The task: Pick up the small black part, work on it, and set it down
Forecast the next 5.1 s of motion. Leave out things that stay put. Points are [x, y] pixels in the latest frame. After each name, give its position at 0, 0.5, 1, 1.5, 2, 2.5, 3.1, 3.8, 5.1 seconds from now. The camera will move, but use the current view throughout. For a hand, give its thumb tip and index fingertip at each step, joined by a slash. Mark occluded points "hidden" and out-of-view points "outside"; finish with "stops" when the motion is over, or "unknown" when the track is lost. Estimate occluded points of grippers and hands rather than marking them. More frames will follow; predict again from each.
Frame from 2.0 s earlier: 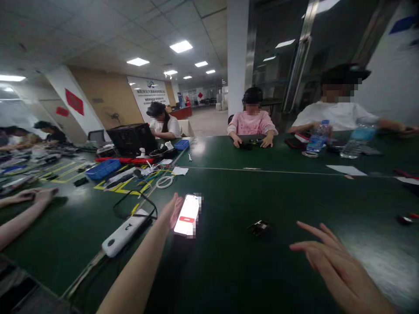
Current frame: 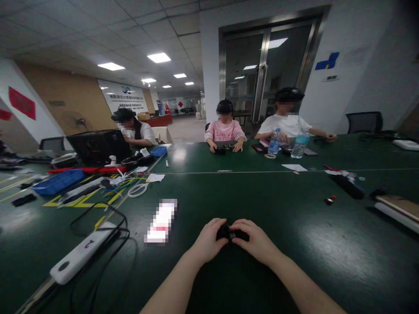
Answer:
tiny metal piece: hidden hidden hidden [246, 221] [251, 215] [253, 214] [250, 215] hidden hidden
right hand: [236, 239]/[230, 230] [237, 246]/[232, 237] [237, 238]/[233, 231] [249, 227]/[247, 218] [255, 221]/[253, 212] [256, 219]/[255, 210] [254, 221]/[251, 212] [237, 238]/[232, 230] [237, 241]/[231, 232]

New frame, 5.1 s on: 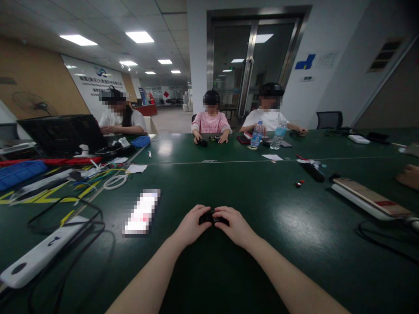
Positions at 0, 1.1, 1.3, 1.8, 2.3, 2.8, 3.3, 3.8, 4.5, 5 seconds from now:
tiny metal piece: hidden hidden hidden hidden [220, 210] [226, 203] [232, 199] [233, 198] [221, 209] hidden
right hand: [218, 224]/[213, 217] [220, 225]/[215, 214] [219, 224]/[215, 214] [218, 224]/[215, 218] [223, 214]/[220, 210] [230, 207]/[228, 199] [236, 203]/[234, 195] [238, 202]/[236, 194] [225, 212]/[222, 206] [218, 220]/[216, 215]

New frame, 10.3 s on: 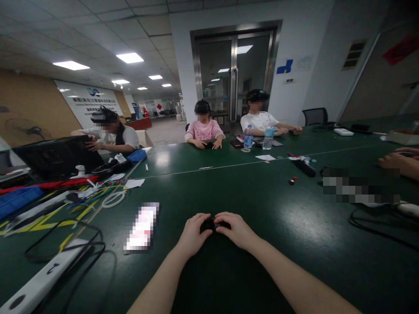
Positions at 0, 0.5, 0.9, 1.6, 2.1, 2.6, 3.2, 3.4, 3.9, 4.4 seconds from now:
right hand: [218, 229]/[215, 223] [218, 231]/[214, 224] [221, 230]/[214, 222] [220, 227]/[214, 219] [217, 229]/[213, 224] [218, 231]/[214, 223] [224, 216]/[220, 209] [219, 227]/[217, 212] [221, 226]/[216, 214] [219, 228]/[215, 216]

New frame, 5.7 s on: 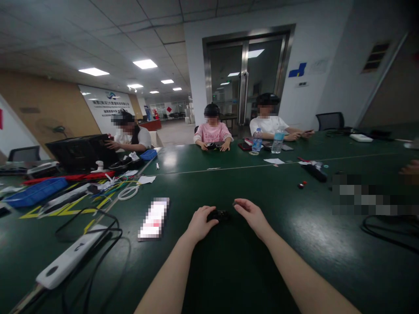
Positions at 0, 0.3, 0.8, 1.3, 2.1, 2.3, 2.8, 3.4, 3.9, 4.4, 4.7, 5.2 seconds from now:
tiny metal piece: [234, 204] [239, 200] [243, 198] [238, 201] hidden hidden hidden hidden hidden hidden hidden hidden
right hand: [236, 206]/[234, 201] [242, 202]/[239, 197] [246, 201]/[244, 195] [241, 203]/[241, 198] [224, 220]/[220, 214] [224, 221]/[220, 215] [224, 219]/[220, 213] [227, 223]/[221, 211] [234, 222]/[224, 209] [235, 219]/[225, 207] [231, 215]/[225, 209] [228, 216]/[223, 210]

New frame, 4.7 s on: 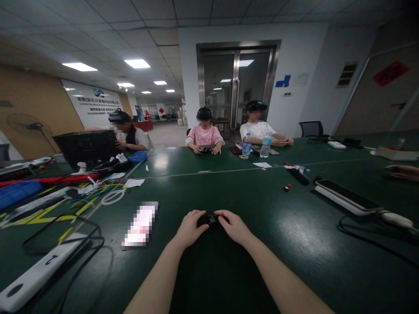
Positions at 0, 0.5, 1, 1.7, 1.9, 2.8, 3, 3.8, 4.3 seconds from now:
tiny metal piece: hidden hidden hidden [226, 206] [228, 204] [228, 205] [220, 212] hidden hidden
left hand: [207, 226]/[207, 212] [207, 229]/[208, 216] [208, 228]/[208, 216] [207, 228]/[207, 215] [207, 229]/[207, 215] [207, 229]/[208, 215] [207, 229]/[208, 215] [208, 228]/[209, 215] [174, 213]/[169, 208]
right hand: [221, 219]/[215, 213] [218, 221]/[213, 214] [214, 224]/[212, 219] [228, 208]/[227, 203] [232, 205]/[229, 201] [231, 207]/[229, 202] [222, 215]/[221, 209] [215, 229]/[210, 221] [216, 230]/[211, 219]

